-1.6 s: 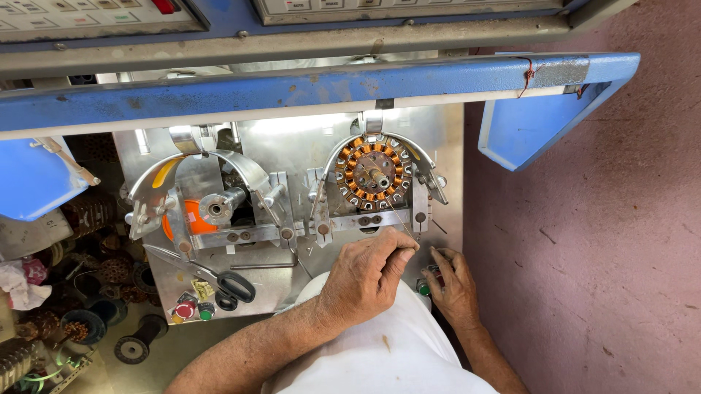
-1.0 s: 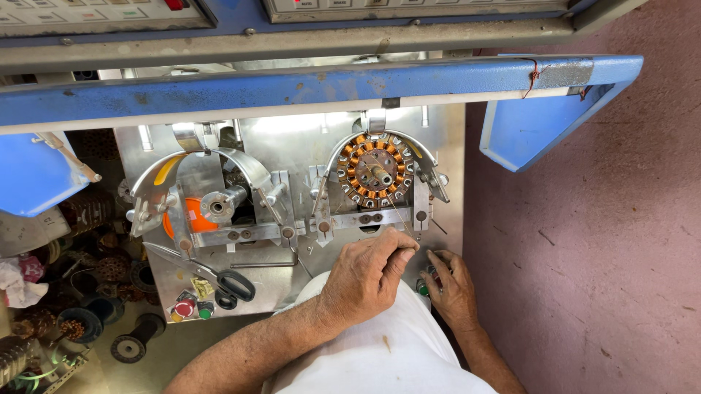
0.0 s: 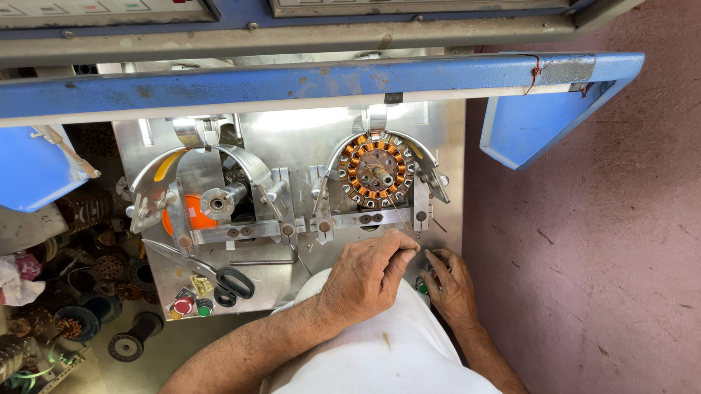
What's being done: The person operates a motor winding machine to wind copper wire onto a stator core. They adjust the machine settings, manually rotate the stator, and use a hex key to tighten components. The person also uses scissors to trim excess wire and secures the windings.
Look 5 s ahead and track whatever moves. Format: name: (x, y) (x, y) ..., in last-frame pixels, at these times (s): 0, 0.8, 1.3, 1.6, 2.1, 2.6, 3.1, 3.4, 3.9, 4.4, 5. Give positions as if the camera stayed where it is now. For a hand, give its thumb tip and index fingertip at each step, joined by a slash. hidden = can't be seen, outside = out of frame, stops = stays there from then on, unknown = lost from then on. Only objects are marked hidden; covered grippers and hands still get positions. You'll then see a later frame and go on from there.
thin copper wire: (402, 219) (401, 224) (397, 227) (392, 223) (382, 156) (365, 166) (383, 159) (364, 162) (380, 147) (388, 176) (374, 168)
left hand: (411, 253)/(410, 248) (412, 258)/(408, 251) (406, 265)/(404, 259) (403, 280)/(399, 271) (370, 298)/(366, 290) (339, 297)/(336, 292) (322, 295)/(319, 288) (320, 291)/(318, 286) (322, 288)/(319, 282) (323, 285)/(321, 280) (326, 279)/(323, 273)
right hand: (422, 276)/(428, 253) (420, 271)/(429, 247) (408, 215)/(391, 207) (394, 201)/(380, 196) (390, 148)/(392, 159) (371, 160)/(383, 172) (390, 150)/(402, 158) (370, 164)/(377, 185) (383, 139)/(402, 163) (390, 177)/(400, 182) (379, 160)/(388, 165)

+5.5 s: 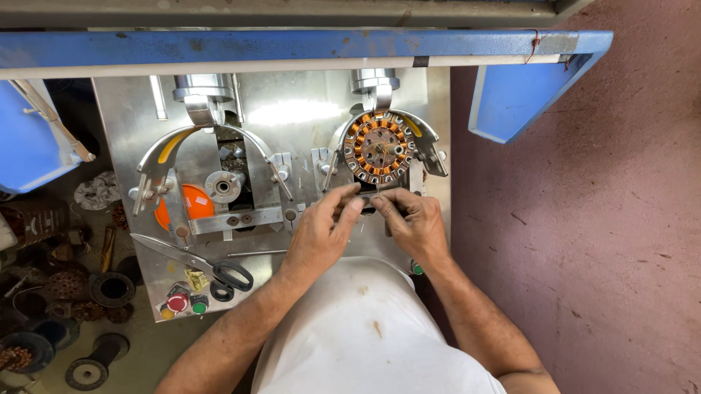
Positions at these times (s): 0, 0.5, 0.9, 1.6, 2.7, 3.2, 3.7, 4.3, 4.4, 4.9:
black-handled scissors: (204, 266) (204, 266) (204, 266) (204, 266) (204, 266) (204, 266) (204, 266) (204, 266) (204, 266) (198, 289)
thin copper wire: (373, 188) (405, 158) (391, 133) (367, 181) (369, 189) (370, 180) (369, 187) (364, 194) (362, 194) (363, 188)
left hand: (358, 205)/(356, 191) (346, 215)/(354, 206) (344, 221)/(350, 213) (360, 184)/(367, 177) (360, 200)/(363, 187) (364, 187)/(366, 185) (361, 197)/(360, 198) (358, 207)/(356, 205) (356, 206)/(355, 205) (354, 200)/(353, 201)
right hand: (378, 199)/(375, 198) (418, 165)/(419, 162) (409, 126)/(407, 134) (351, 233)/(352, 225) (360, 235)/(360, 224) (359, 259)/(358, 245) (384, 267)/(381, 257) (218, 307)/(212, 297) (213, 313)/(208, 299) (242, 321)/(230, 298)

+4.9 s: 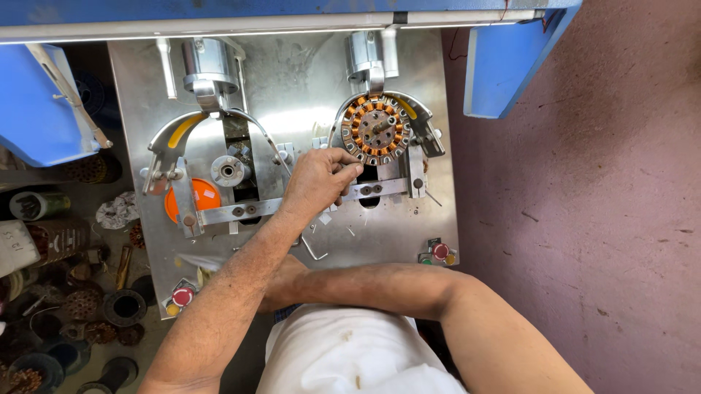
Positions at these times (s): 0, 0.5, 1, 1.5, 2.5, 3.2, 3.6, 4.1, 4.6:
black-handled scissors: (208, 265) (427, 250) (414, 187) (415, 234) (362, 224) stops
thin copper wire: (367, 156) (366, 154) (367, 157) (334, 217) hidden hidden hidden hidden hidden
left hand: (359, 168)/(358, 171) (359, 165)/(359, 169) (362, 168)/(362, 171) (329, 224)/(324, 223) (283, 228)/(278, 214) (292, 225)/(274, 214) stops
right hand: (251, 304)/(239, 282) (453, 284)/(419, 245) (426, 232)/(410, 196) (422, 276)/(399, 225) (398, 231)/(393, 217) (444, 154)/(443, 157) (443, 151)/(442, 161) (441, 152)/(442, 162) (444, 168)/(456, 160)

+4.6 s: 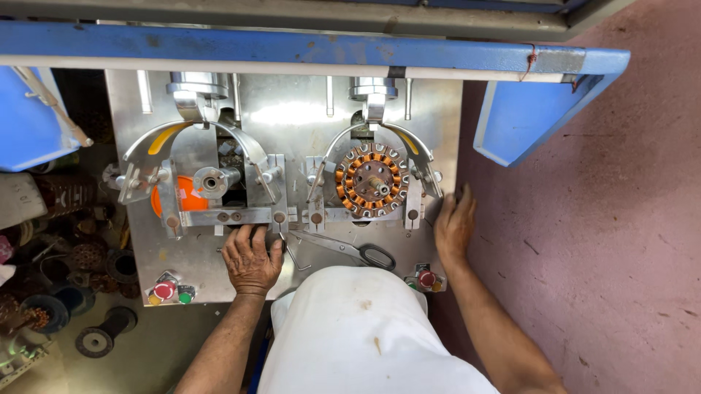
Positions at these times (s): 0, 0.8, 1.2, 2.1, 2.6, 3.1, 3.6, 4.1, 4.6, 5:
left hand: (280, 241)/(263, 226) (282, 240)/(265, 222) (269, 238)/(265, 239) (313, 134)/(320, 116) (385, 223)/(384, 190) (398, 214)/(395, 178) (392, 209)/(391, 174) (392, 194)/(393, 166) (395, 195)/(397, 168) (398, 194)/(399, 168)
right hand: (447, 197)/(463, 187) (420, 237)/(446, 219) (418, 235)/(443, 217) (411, 235)/(439, 215) (410, 243)/(437, 223) (406, 277)/(421, 259) (423, 284)/(449, 270) (430, 291)/(446, 274) (428, 283)/(440, 265) (428, 281)/(437, 264)

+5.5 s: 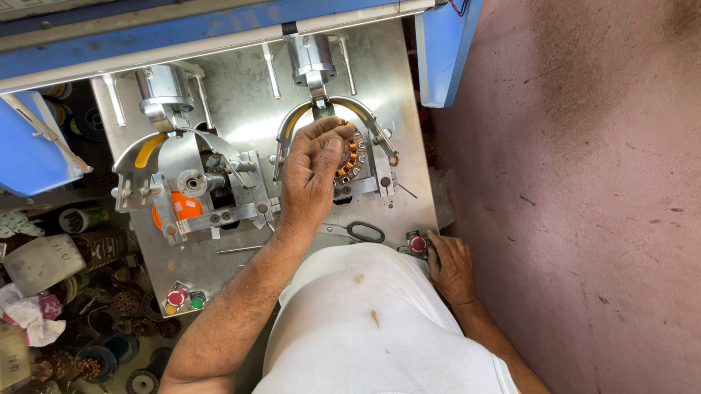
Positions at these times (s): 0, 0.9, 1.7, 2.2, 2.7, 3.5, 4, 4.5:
left hand: (333, 143)/(336, 123) (323, 135)/(328, 121) (294, 128)/(301, 119) (299, 132)/(306, 124) (322, 163)/(326, 153) (332, 132)/(314, 104) (321, 122)/(319, 99) (323, 123)/(322, 102)
right hand: (431, 251)/(430, 231) (434, 226)/(431, 209) (365, 114)/(358, 104) (341, 120)/(343, 113) (368, 136)/(368, 126) (343, 129)/(336, 114) (315, 52)/outside (284, 44)/outside

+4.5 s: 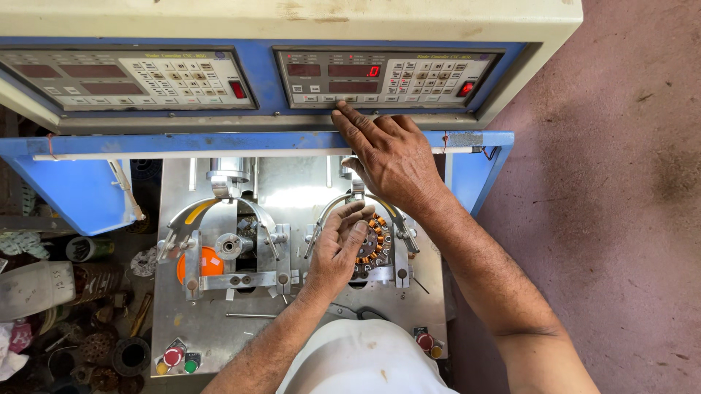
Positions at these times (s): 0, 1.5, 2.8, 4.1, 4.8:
left hand: (362, 225)/(362, 206) (356, 226)/(357, 208) (353, 228)/(355, 208) (329, 223)/(329, 206) (273, 248)/(277, 235)
right hand: (345, 165)/(338, 114) (347, 161)/(349, 117) (353, 161)/(349, 121) (415, 351)/(433, 323) (406, 353)/(433, 319)

